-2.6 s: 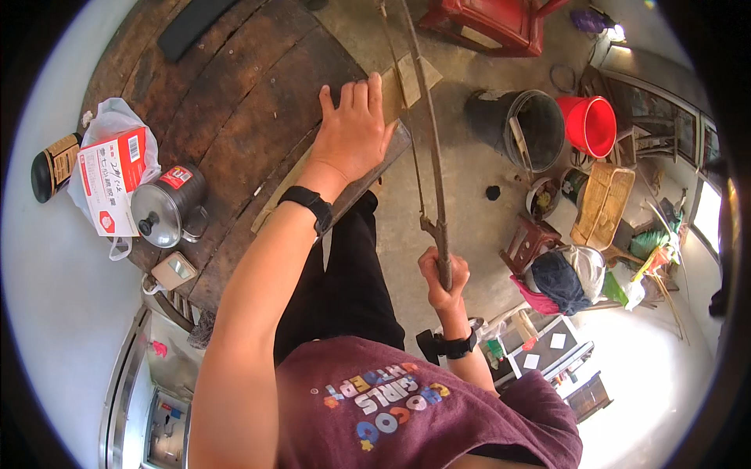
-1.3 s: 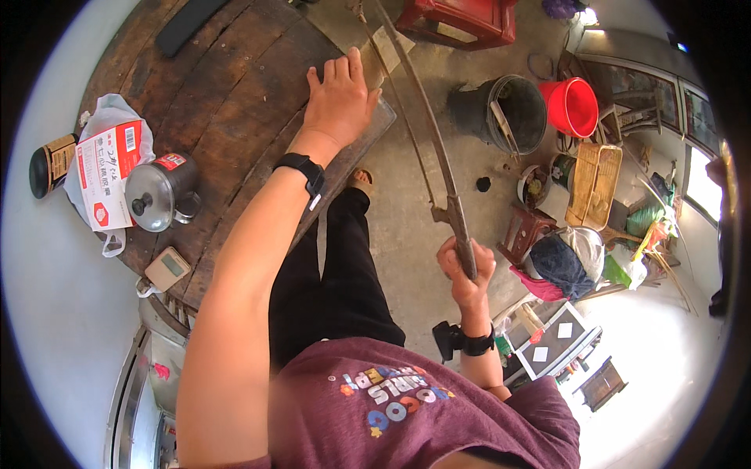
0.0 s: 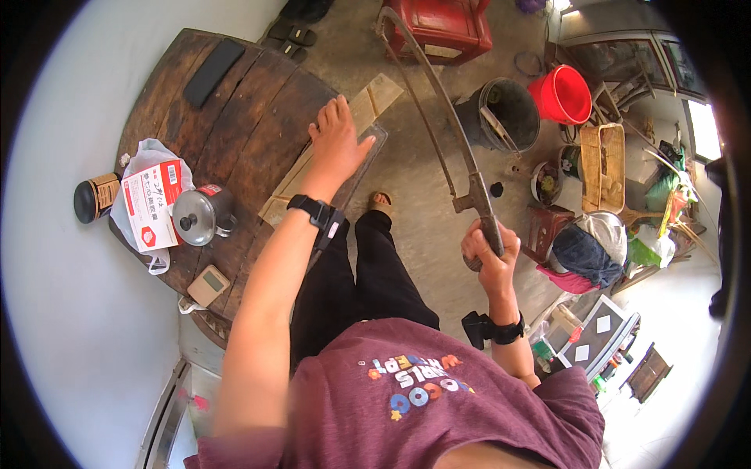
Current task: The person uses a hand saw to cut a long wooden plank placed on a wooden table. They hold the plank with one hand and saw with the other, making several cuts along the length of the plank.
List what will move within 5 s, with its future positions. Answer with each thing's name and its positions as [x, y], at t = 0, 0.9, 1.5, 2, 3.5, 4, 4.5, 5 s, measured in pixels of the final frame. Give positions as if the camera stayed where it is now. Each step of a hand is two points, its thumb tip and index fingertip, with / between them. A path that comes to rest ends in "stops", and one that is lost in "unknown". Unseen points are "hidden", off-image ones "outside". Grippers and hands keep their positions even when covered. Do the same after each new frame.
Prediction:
metal hacksaw: [459, 136] [411, 121] [400, 136] [415, 126] [440, 89] [434, 96] [425, 105] [368, 138]
long wooden plank: [329, 147] [329, 147] [329, 147] [329, 147] [329, 147] [329, 147] [346, 131] [374, 128]
left hand: [368, 138]/[338, 98] [371, 126]/[352, 97] [371, 126]/[351, 98] [376, 121]/[352, 90] [380, 454]/[381, 410] [308, 228]/[273, 202] [297, 186]/[280, 155] [307, 162]/[299, 128]
right hand: [471, 230]/[469, 239] [423, 195]/[421, 206] [417, 225]/[423, 229] [429, 208]/[428, 215] [474, 211]/[463, 209] [469, 218]/[458, 214] [456, 228]/[450, 227] [404, 237]/[412, 236]

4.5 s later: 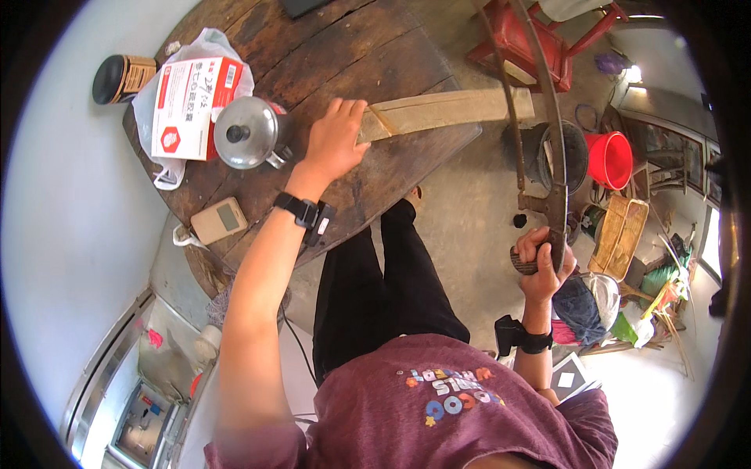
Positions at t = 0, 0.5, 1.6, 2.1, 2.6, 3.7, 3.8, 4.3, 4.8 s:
metal hacksaw: [555, 123] [479, 126] [426, 111] [430, 118] [434, 106] [407, 112] [415, 100] [425, 98] [400, 106]
long wooden plank: [444, 109] [468, 119] stops
left hand: [368, 144]/[365, 104] [386, 124]/[395, 86] [395, 129]/[387, 86] stops
right hand: [546, 247]/[531, 243] [485, 237]/[486, 240] [452, 206]/[452, 209] [454, 228]/[455, 230] [448, 204]/[448, 212] [444, 214]/[447, 209] [436, 196]/[437, 194] [437, 187]/[437, 195] [437, 208]/[441, 206]

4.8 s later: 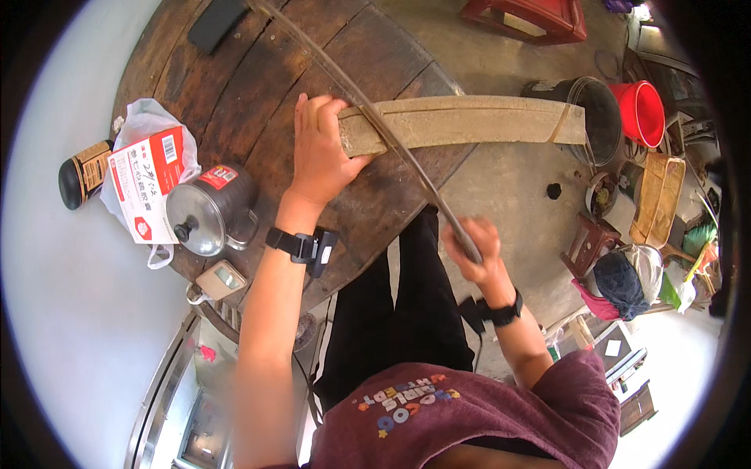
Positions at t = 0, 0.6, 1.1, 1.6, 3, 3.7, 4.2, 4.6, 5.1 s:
metal hacksaw: [374, 117] [383, 116] [381, 104] [379, 101] [410, 120] [474, 89] [467, 101] [384, 102] [415, 110]
right hand: [443, 243]/[448, 240] [452, 242]/[459, 239] [444, 224]/[445, 218] [446, 225]/[449, 222] [473, 285]/[481, 273] [492, 269]/[493, 258] [481, 275]/[483, 264] [444, 262]/[449, 245] [469, 264]/[470, 261]

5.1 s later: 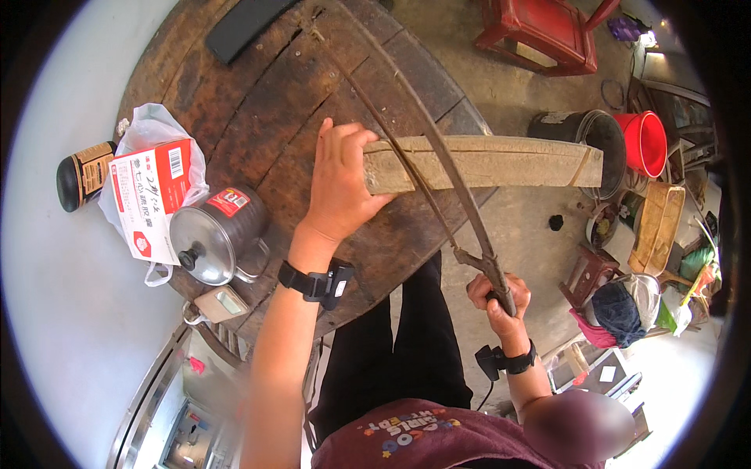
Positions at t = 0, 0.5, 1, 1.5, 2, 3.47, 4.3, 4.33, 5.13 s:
metal hacksaw: [439, 145] [425, 146] [434, 140] [402, 139] [422, 141] [419, 172] [408, 143] [403, 135] [429, 152]
right hand: [485, 306]/[484, 301] [479, 302]/[481, 294] [485, 294]/[481, 294] [469, 287]/[473, 278] [464, 273]/[463, 271] [483, 314]/[493, 306] [480, 272]/[482, 264] [477, 267]/[479, 259] [474, 277]/[475, 274]

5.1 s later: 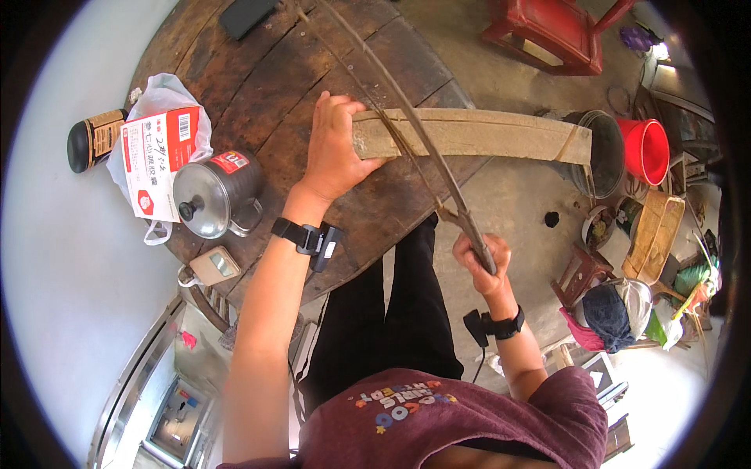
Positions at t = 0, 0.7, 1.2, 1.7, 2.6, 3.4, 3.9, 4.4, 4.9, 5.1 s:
metal hacksaw: [419, 129] [418, 113] [422, 110] [420, 116] [432, 135] [434, 137] [437, 148] [425, 136] [417, 119] [433, 151]
black smartphone: [249, 14] [249, 14] [249, 14] [249, 14] [249, 14] outside outside outside stops
left hand: [384, 152]/[364, 107] [383, 153]/[365, 108] [386, 157]/[364, 109] [383, 154]/[363, 109] [302, 82]/[274, 26] [266, 26]/outside [272, 7]/outside [380, 161]/[369, 100] [375, 154]/[371, 103] [376, 155]/[370, 105]
right hand: [456, 250]/[458, 248] [456, 239]/[455, 247] [456, 239]/[452, 252] [453, 257]/[450, 260] [473, 276]/[465, 283] [476, 277]/[467, 286] [469, 278]/[463, 287] [468, 274]/[463, 282] [457, 245]/[456, 252] [466, 284]/[467, 284]

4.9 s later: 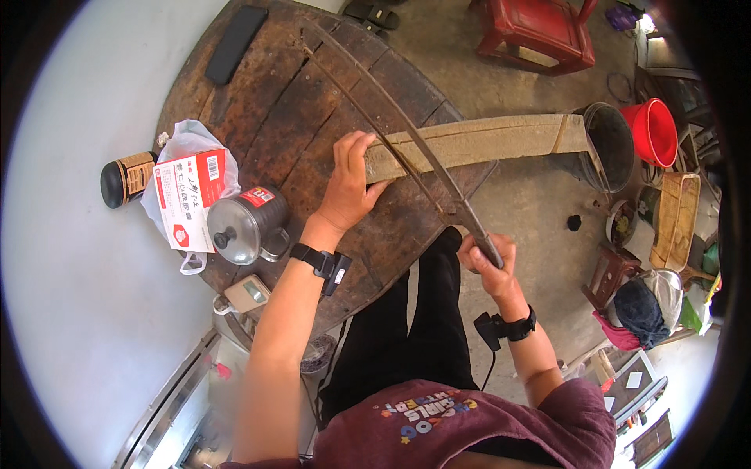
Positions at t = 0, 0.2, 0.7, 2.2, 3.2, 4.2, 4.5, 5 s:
metal hacksaw: [420, 143] [439, 171] [419, 168] [406, 169] [441, 153] [450, 151] [446, 165] [430, 154]
right hand: [471, 256]/[471, 263] [483, 293]/[485, 293] [478, 292]/[480, 290] [490, 287]/[497, 279] [508, 271]/[512, 267] [512, 274]/[516, 270] [519, 283]/[524, 276] [502, 257]/[502, 248]

